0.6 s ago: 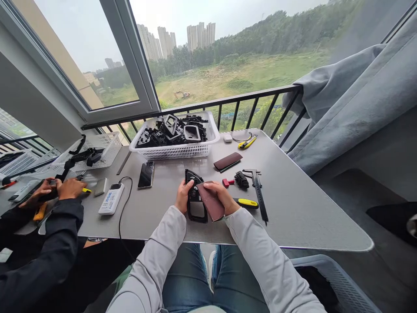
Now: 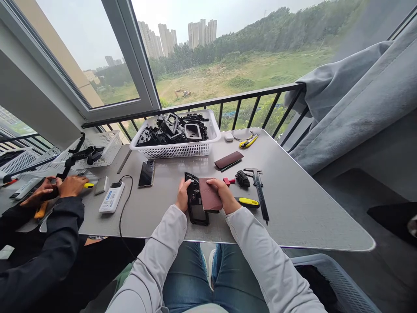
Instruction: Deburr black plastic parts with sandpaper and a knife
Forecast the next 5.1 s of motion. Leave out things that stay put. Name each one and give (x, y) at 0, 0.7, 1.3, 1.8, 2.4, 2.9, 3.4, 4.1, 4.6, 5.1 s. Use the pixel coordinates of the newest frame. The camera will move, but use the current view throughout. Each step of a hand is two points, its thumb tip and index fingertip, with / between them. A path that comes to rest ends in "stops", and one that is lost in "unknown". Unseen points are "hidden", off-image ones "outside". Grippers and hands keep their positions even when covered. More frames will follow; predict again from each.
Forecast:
left hand: (190, 177)/(193, 180) (197, 179)/(197, 177) (197, 179)/(196, 176) (197, 180)/(196, 177) (197, 181)/(197, 177) (196, 182)/(197, 179) (197, 182)/(193, 176) (198, 183)/(191, 178) (193, 179)/(191, 178) (194, 178)/(192, 179)

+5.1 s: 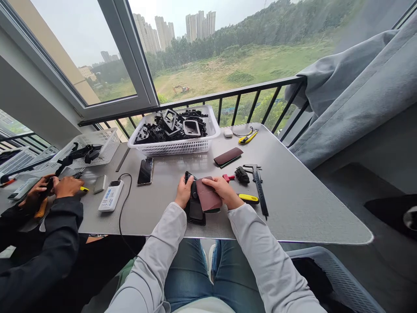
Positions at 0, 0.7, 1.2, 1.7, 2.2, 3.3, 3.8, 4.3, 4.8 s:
black plastic frame part: (195, 201) (195, 199) (197, 198) (199, 195) (189, 188) (193, 193) (196, 197) (195, 195) (193, 196)
folded maroon sandpaper: (209, 185) (209, 176) (210, 171) stops
crumpled black cloth: (242, 176) (242, 176) (242, 176) (242, 176) (242, 176) (202, 171) (197, 175) (199, 213) (196, 186)
left hand: (194, 176)/(191, 176) (196, 179)/(191, 176) (194, 180)/(192, 174) (193, 175)/(197, 173) (185, 175)/(195, 174) (187, 175)/(198, 178) (193, 178)/(197, 182) (192, 179)/(196, 182) (188, 177)/(197, 182)

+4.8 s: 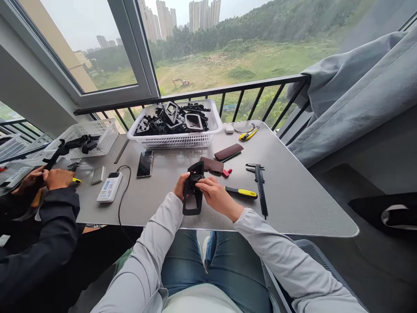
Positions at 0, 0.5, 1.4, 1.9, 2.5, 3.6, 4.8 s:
crumpled black cloth: (197, 180) (196, 187) (199, 161) (204, 162) (182, 183) (192, 193) (197, 193)
right hand: (199, 188)/(190, 188) (200, 194)/(191, 193) (197, 168)/(191, 162) (204, 164)/(199, 159) (187, 190)/(178, 190) (189, 193)/(184, 197) (199, 196)/(193, 193)

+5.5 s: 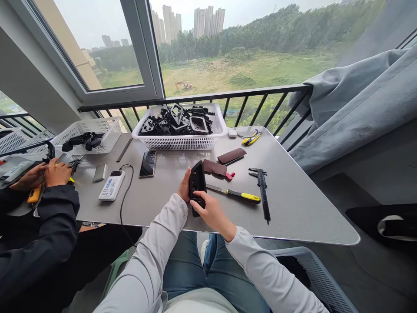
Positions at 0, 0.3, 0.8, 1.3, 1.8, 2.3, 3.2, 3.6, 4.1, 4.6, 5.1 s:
black plastic frame part: (197, 186) (198, 183) (198, 186) (198, 198) (197, 199) (196, 195) (196, 193) stops
crumpled black cloth: (198, 199) (201, 194) (206, 186) (211, 178) (215, 187) (208, 177) (209, 176) (210, 179) (204, 178) stops
left hand: (190, 167)/(201, 178) (187, 165)/(200, 172) (195, 170)/(196, 172) (206, 188)/(208, 181) (204, 189)/(208, 181) (201, 184)/(203, 178) stops
right hand: (193, 200)/(191, 194) (201, 200)/(197, 196) (206, 198)/(199, 197) (213, 176)/(206, 174) (215, 186)/(208, 184) (208, 175)/(208, 177) (208, 172)/(205, 173) (209, 175)/(206, 177) (206, 177)/(201, 181) (207, 178)/(203, 178) (203, 180)/(203, 179)

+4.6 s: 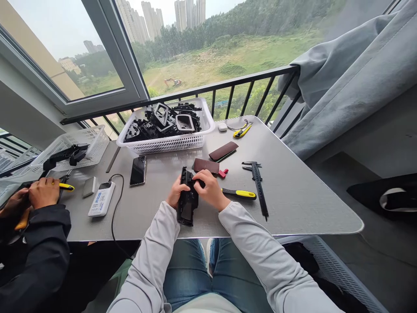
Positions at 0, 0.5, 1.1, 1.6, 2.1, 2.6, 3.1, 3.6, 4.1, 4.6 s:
crumpled black cloth: (197, 183) (197, 183) (196, 184) (204, 178) (195, 185) (200, 179) (201, 179) (197, 184) (185, 189) (184, 188)
left hand: (190, 188)/(189, 177) (190, 186)/(187, 177) (193, 189)/(193, 178) (195, 193)/(197, 180) (196, 194)/(196, 181) (194, 192)/(196, 181) (192, 192)/(196, 179) (191, 177)/(190, 181) (188, 176)/(184, 182) (187, 175)/(183, 182)
right hand: (197, 181)/(192, 182) (193, 184)/(193, 182) (194, 180)/(193, 180) (200, 175)/(197, 174) (194, 181)/(189, 182) (199, 175)/(195, 176) (199, 177)/(196, 177) (195, 181)/(191, 183) (188, 194)/(182, 196) (190, 193)/(182, 196)

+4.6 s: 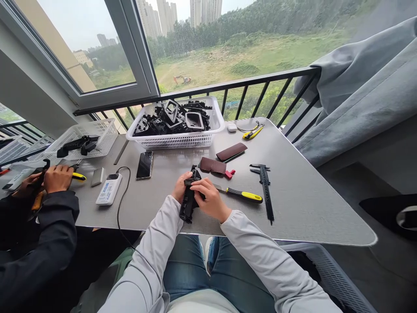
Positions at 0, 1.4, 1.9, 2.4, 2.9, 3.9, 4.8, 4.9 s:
crumpled black cloth: (191, 184) (201, 181) (208, 183) (202, 179) (197, 185) (194, 193) (204, 190) (202, 186)
left hand: (194, 171)/(190, 179) (194, 171)/(192, 175) (191, 169)/(191, 175) (190, 169)/(192, 175) (189, 168)/(190, 175) (182, 166)/(185, 174) unknown
right hand: (196, 190)/(188, 192) (204, 183)/(198, 184) (212, 181)/(207, 184) (206, 183)/(198, 179) (203, 189)/(193, 187) (194, 191)/(191, 194) (203, 189)/(200, 191) (206, 185)/(202, 185)

